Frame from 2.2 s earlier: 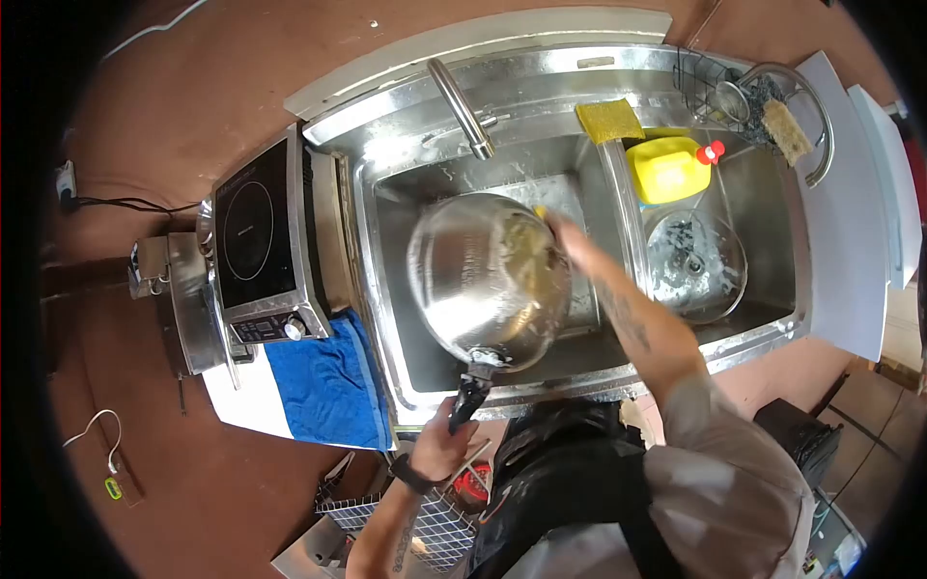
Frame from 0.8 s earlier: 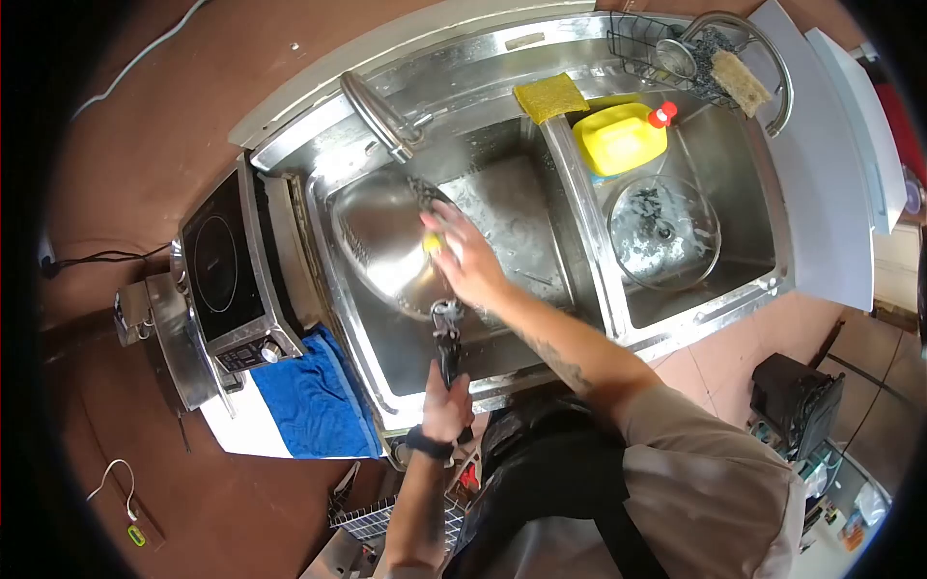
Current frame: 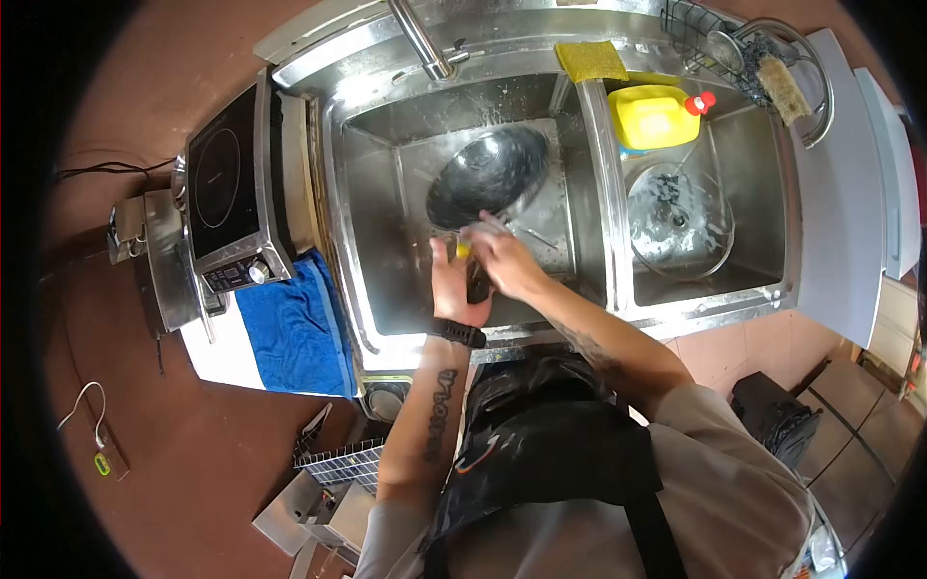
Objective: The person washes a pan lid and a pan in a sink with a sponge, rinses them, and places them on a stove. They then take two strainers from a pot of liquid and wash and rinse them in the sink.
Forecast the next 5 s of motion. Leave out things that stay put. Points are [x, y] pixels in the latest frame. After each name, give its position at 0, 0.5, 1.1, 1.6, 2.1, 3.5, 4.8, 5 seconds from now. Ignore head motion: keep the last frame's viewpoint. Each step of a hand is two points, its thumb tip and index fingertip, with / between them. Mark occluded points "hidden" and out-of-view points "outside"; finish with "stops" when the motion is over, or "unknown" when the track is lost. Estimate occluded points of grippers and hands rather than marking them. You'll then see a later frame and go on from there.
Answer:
steel wok with black handle: [487, 177] [485, 176] [480, 162] [421, 165] [421, 165] [421, 165] [443, 200] [471, 209]
yellow and green sponge: [463, 249] [461, 303] [542, 49] stops
faucet lever: [466, 54] [466, 54] [466, 54] [475, 76] hidden [404, 81] stops
left hand: [429, 239]/[485, 235] [418, 261]/[481, 253] [485, 247]/[495, 248] [423, 100]/[445, 100] [460, 77]/[474, 97] [510, 92]/[509, 108] [486, 183]/[441, 165] [488, 184]/[450, 163]
right hand: [477, 246]/[467, 239] [469, 311]/[461, 302] [544, 66]/[537, 49] [480, 83]/[478, 81] [479, 79]/[454, 98] [492, 125]/[480, 116] [604, 136]/[598, 167] [643, 153]/[630, 181]

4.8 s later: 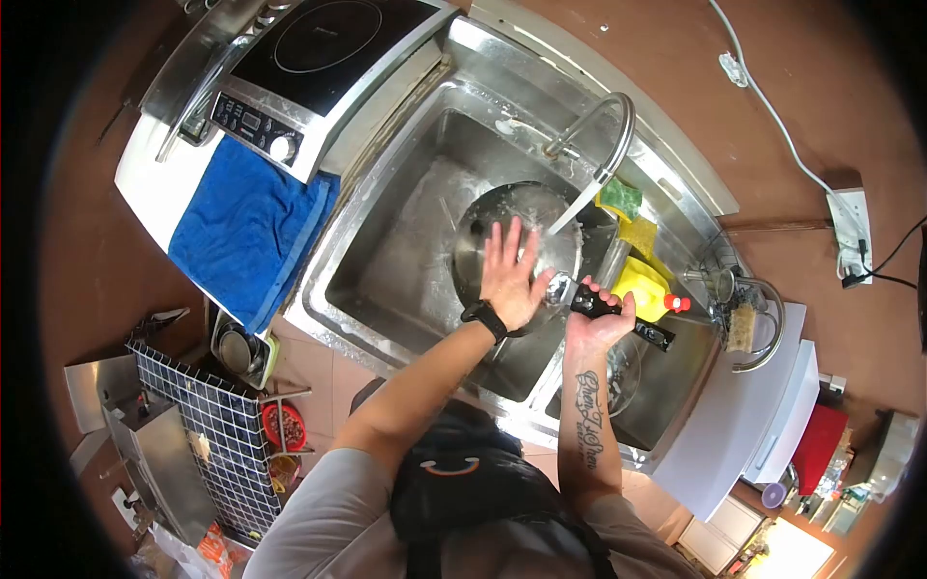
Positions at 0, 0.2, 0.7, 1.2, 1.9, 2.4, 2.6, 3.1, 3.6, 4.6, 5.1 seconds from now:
steel wok with black handle: [519, 253] [529, 274] [520, 284] [502, 275] [573, 255] [548, 230] [507, 229] [517, 260] [508, 268] [553, 288] [661, 337]
left hand: [538, 261]/[519, 222] [535, 262]/[517, 223] [585, 271]/[572, 235] [465, 230]/[457, 235] [493, 269]/[489, 254] [469, 241]/[473, 206] [450, 235]/[452, 185] [439, 281]/[444, 240] [428, 275]/[431, 244] [479, 290]/[478, 262] [510, 301]/[499, 303]
right hand: [633, 293]/[617, 309] [645, 318]/[628, 330] [636, 319]/[623, 330] [536, 312]/[535, 334] [561, 404]/[585, 380] [530, 374]/[549, 354] [527, 373]/[525, 356] [530, 393]/[551, 372] [538, 400]/[555, 378] [546, 439]/[544, 419] [587, 476]/[620, 458]

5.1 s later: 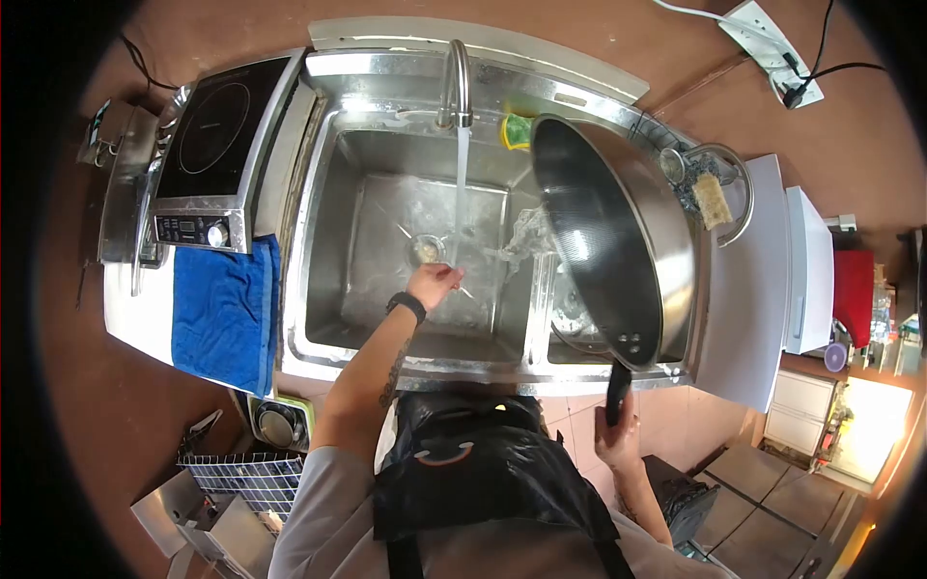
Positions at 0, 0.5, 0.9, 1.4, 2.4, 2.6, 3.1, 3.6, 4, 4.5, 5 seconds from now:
steel wok with black handle: [611, 240] [562, 145] [273, 35] [205, 111] stops
glass pan lid: [574, 316] [574, 316] hidden hidden [584, 307] [599, 298] [605, 283] [474, 224] [411, 228] [455, 244] [415, 226]
left hand: [462, 272]/[457, 278] [404, 314]/[402, 307] [326, 352]/[328, 338] [265, 381]/[265, 369] [403, 357]/[399, 348] [431, 347]/[427, 338] [448, 283]/[457, 281] [392, 234]/[395, 228] [350, 238]/[346, 221] [391, 263]/[389, 258] [355, 228]/[349, 213]
right hand: [602, 410]/[627, 380] [621, 355]/[659, 328] [282, 243]/[291, 243] [183, 204]/[192, 211] [613, 333]/[613, 339] [634, 322]/[631, 323] [675, 339]/[671, 331] [540, 258]/[535, 252] [477, 244]/[472, 242] [517, 253]/[519, 242] [481, 243]/[480, 243]

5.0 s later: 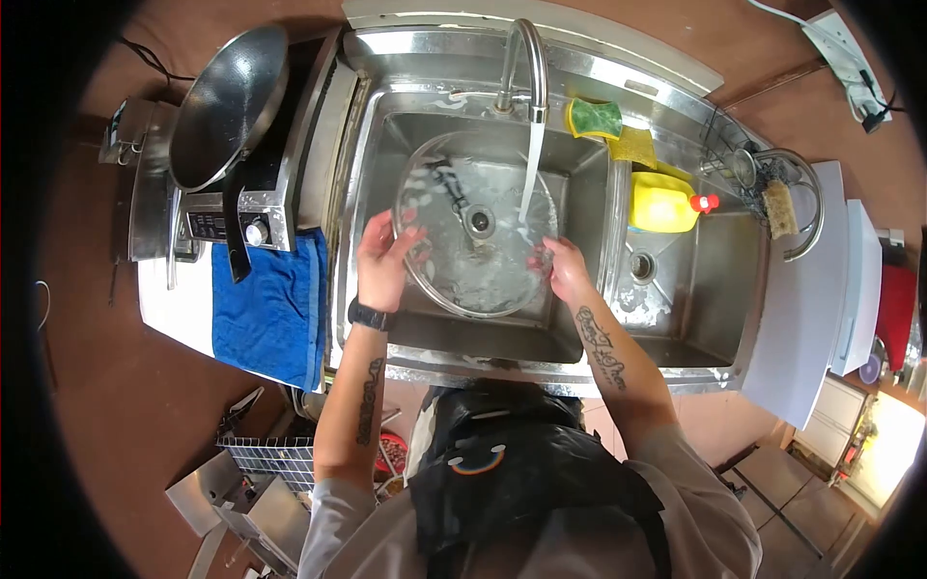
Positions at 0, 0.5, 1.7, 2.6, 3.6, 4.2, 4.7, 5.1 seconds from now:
glass pan lid: [477, 223] [491, 213] [528, 224] [533, 284] [461, 221] [507, 235] [487, 214] [512, 229]
left hand: [412, 230]/[405, 212] [456, 208]/[464, 211] [439, 213]/[455, 221] [465, 266]/[463, 277] [461, 266]/[457, 257] [480, 332]/[480, 294] [431, 254]/[432, 242] [458, 249]/[466, 261]
right hand: [545, 239]/[543, 238] [538, 242]/[537, 226] [601, 255]/[598, 252] [600, 291]/[593, 287] [559, 192]/[531, 222] [562, 270]/[565, 257] [547, 267]/[542, 236] [543, 293]/[548, 253]

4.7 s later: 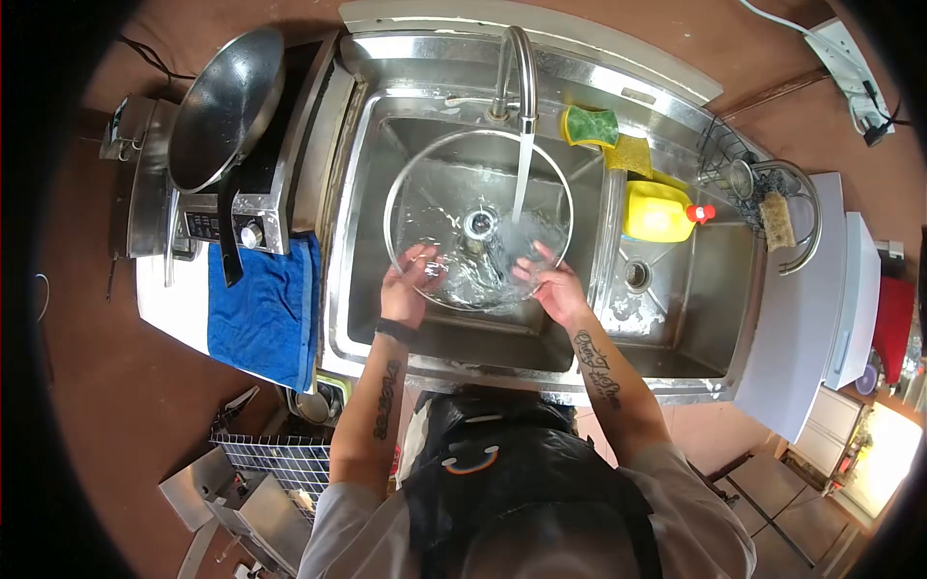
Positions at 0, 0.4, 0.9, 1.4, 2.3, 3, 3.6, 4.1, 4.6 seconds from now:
glass pan lid: [479, 221] [505, 236] [580, 292] [609, 340] [214, 118] [218, 110] stops
faucet lever: [471, 101] [471, 101] [471, 101] [471, 101] [471, 101] [471, 101] [471, 101] [471, 101] [508, 105]
left hand: [422, 261]/[423, 248] [450, 256]/[458, 267] [482, 268]/[488, 268] [437, 305]/[436, 288] [305, 390]/[306, 374] [244, 309]/[253, 308] [166, 193]/[180, 184] [242, 335]/[247, 337] [353, 434]/[357, 431]
right hand: [538, 276]/[534, 244] [530, 304]/[537, 264] [566, 335]/[569, 325] [648, 383]/[649, 336] [182, 123]/[188, 94] [199, 109]/[203, 84] [190, 119]/[200, 100] [514, 191]/[499, 192] [535, 85]/[514, 89]

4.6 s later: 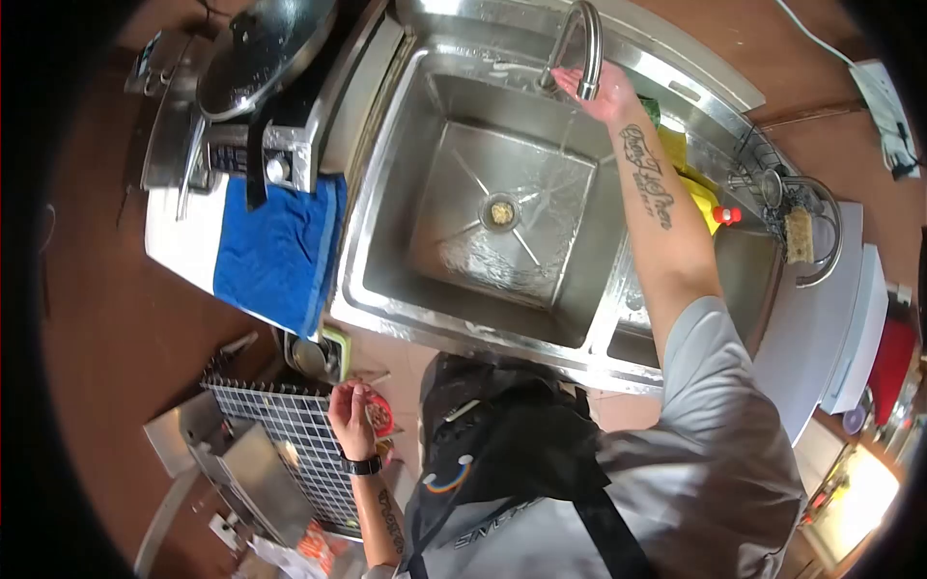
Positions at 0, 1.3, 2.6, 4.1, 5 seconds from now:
mesh strainer with wooden handle: hidden [276, 564] [251, 543] [232, 560] [216, 525]
mesh strainer with wooden handle: hidden [254, 544] [236, 543] [234, 565] outside
left hand: [357, 384]/[362, 382] [500, 502]/[506, 499] [246, 540]/[247, 542] [230, 563]/[228, 565] [463, 531]/[467, 527]
right hand: [589, 62]/[567, 62] [374, 415]/[351, 413] [220, 514]/[218, 507] [221, 535]/[220, 528] [216, 551]/[216, 545]

